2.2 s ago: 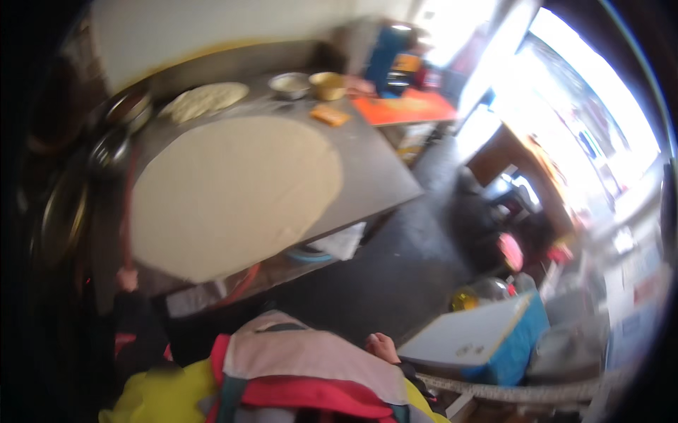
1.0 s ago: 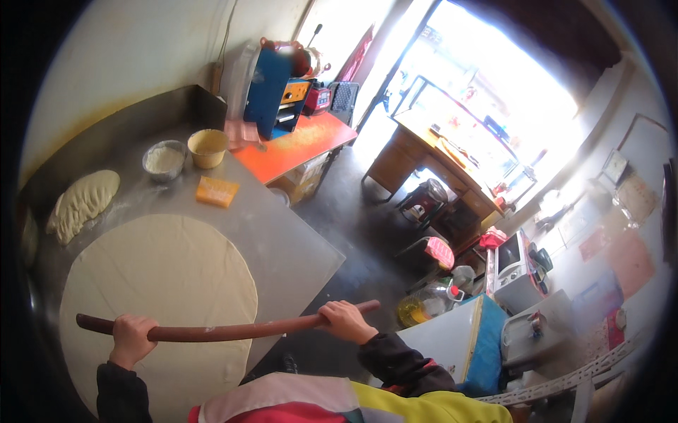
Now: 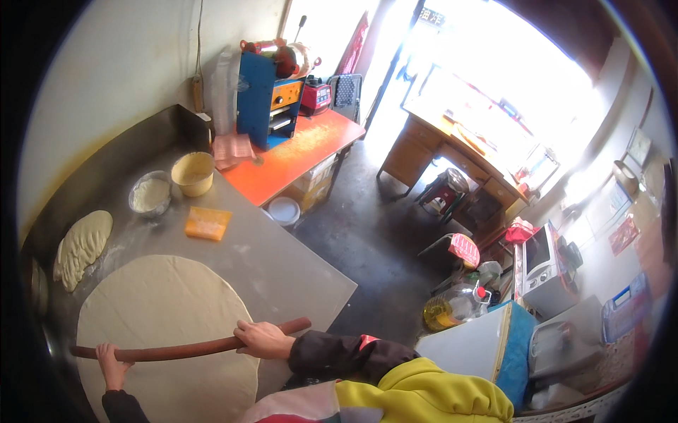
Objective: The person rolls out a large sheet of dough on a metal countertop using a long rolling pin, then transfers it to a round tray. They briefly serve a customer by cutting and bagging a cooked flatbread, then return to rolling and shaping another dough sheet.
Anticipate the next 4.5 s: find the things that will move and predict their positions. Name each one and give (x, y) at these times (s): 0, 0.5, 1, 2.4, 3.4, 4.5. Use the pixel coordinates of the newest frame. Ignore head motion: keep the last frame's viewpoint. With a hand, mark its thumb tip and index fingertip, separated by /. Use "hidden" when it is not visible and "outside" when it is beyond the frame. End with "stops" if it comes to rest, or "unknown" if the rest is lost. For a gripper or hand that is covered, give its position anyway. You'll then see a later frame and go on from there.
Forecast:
long wooden rolling pin: (193, 350) (186, 344) (192, 342) (161, 339) (182, 272) (322, 243)
left hand: (129, 364)/(116, 354) (132, 354)/(118, 344) (138, 346)/(125, 334) (141, 338)/(127, 318) (179, 246)/(168, 232) (367, 243)/(381, 238)
right hand: (241, 351)/(242, 337) (242, 349)/(244, 335) (253, 349)/(257, 335) (245, 342)/(242, 331) (279, 291)/(283, 282) (387, 263)/(381, 245)

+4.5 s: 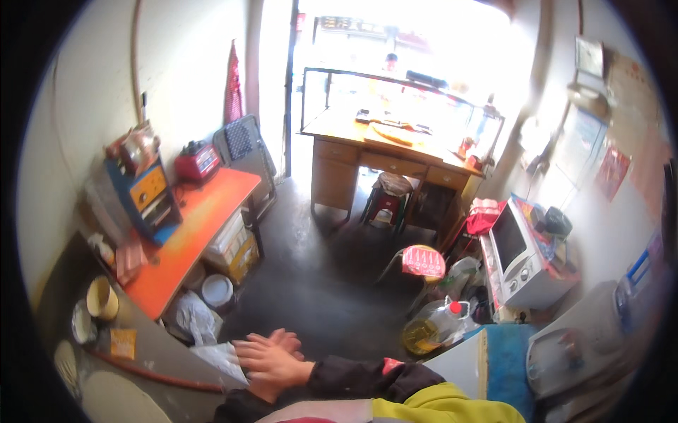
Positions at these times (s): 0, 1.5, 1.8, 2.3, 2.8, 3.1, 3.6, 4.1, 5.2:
thin clear plastic bag: hidden hidden hidden hidden hidden (532, 136) (530, 132) (510, 140) (376, 125)
left hand: (239, 344)/(258, 330) (334, 157)/(345, 159) (354, 131)/(363, 135) (368, 155)/(374, 157) (394, 148)/(396, 151) (398, 147)/(400, 150) (398, 147)/(399, 149) (416, 141)/(417, 143) (374, 118)/(379, 123)
right hand: (250, 373)/(233, 356) (434, 151)/(434, 151) (467, 122)/(467, 121) (496, 114)/(499, 117) (493, 106)/(497, 108) (532, 139)/(533, 138) (528, 136)/(530, 137) (509, 143)/(510, 144) (380, 130)/(377, 135)

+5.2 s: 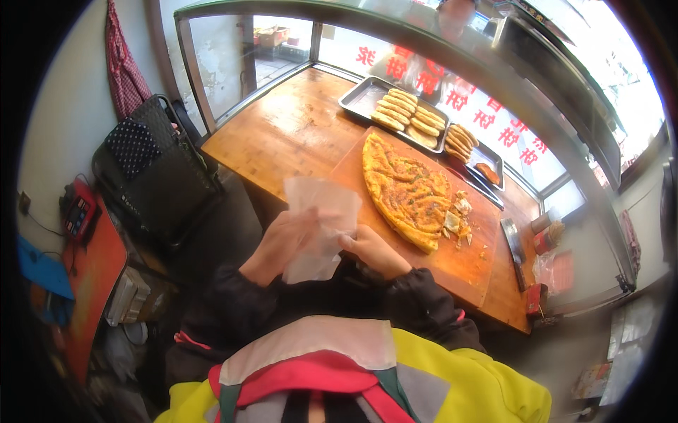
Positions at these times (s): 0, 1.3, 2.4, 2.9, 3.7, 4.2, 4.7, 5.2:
thin clear plastic bag: (320, 225) (334, 149) (327, 149) (345, 150) (316, 154) (307, 152) (320, 174) (433, 151)
left hand: (313, 206)/(334, 218) (326, 130)/(340, 141) (320, 127)/(329, 137) (328, 165)/(325, 165) (313, 159)/(309, 160) (273, 124)/(273, 122) (296, 175)/(301, 170) (227, 202)/(233, 198)
right hand: (334, 235)/(327, 243) (367, 153)/(357, 165) (350, 152)/(347, 161) (336, 153)/(350, 165) (318, 151)/(330, 162) (342, 157)/(345, 162) (337, 151)/(324, 146) (458, 139)/(446, 129)

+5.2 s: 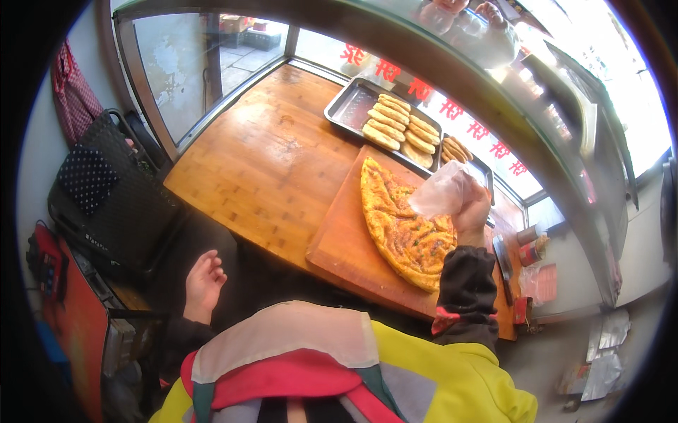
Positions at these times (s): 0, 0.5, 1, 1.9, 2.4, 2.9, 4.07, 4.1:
thin clear plastic bag: (445, 192) (439, 168) (424, 161) (405, 146) (404, 144) (411, 141) (410, 123) (408, 120)
left hand: (208, 259)/(213, 252) (191, 279)/(195, 273) (190, 290)/(195, 284) (192, 308)/(194, 301) (197, 306)/(200, 299) (203, 313)/(207, 306) (208, 337)/(212, 331) (208, 336)/(212, 329)
right hand: (474, 183)/(462, 169) (445, 153)/(437, 152) (416, 146)/(413, 148) (391, 142)/(390, 141) (394, 141)/(393, 142) (404, 134)/(402, 134) (405, 114)/(405, 114) (406, 114)/(406, 113)

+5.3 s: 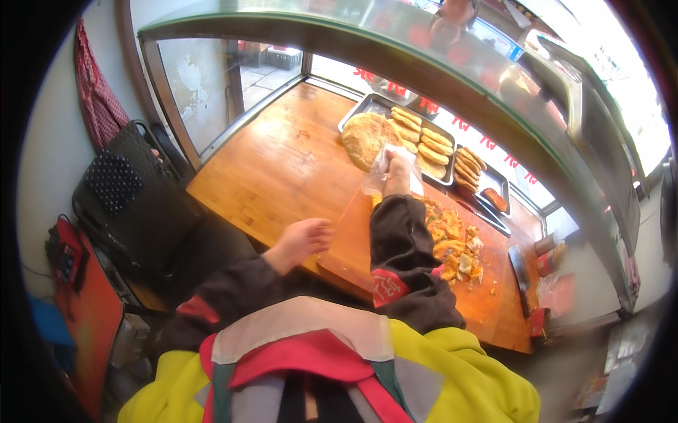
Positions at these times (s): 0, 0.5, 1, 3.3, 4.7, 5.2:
thin clear plastic bag: (390, 171) (348, 184) (310, 210) outside hidden hidden
small round flatbread: (370, 140) (341, 157) (313, 209) outside hidden hidden
left hand: (316, 219)/(328, 226) (300, 173)/(311, 167) (278, 166)/(282, 157) outside unknown
right hand: (387, 150)/(384, 150) (357, 167)/(362, 157) (333, 204)/(342, 176) (463, 300)/(453, 290) outside unknown

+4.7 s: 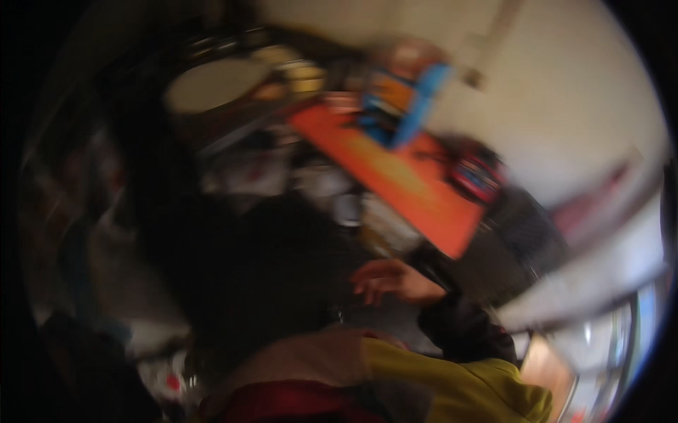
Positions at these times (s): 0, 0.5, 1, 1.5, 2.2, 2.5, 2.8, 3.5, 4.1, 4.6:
long wooden rolling pin: hidden (179, 93) (265, 87) (223, 71) (190, 91) (175, 98) (174, 98) (208, 89) (212, 94) (213, 97)
right hand: (371, 286)/(354, 282) (218, 95)/(211, 98) (251, 126)/(260, 123) (217, 107)/(224, 104) (199, 95)/(207, 90) (171, 111)/(180, 103) (169, 111)/(173, 104) (207, 99)/(215, 93) (198, 100)/(204, 93) (170, 133)/(175, 139)

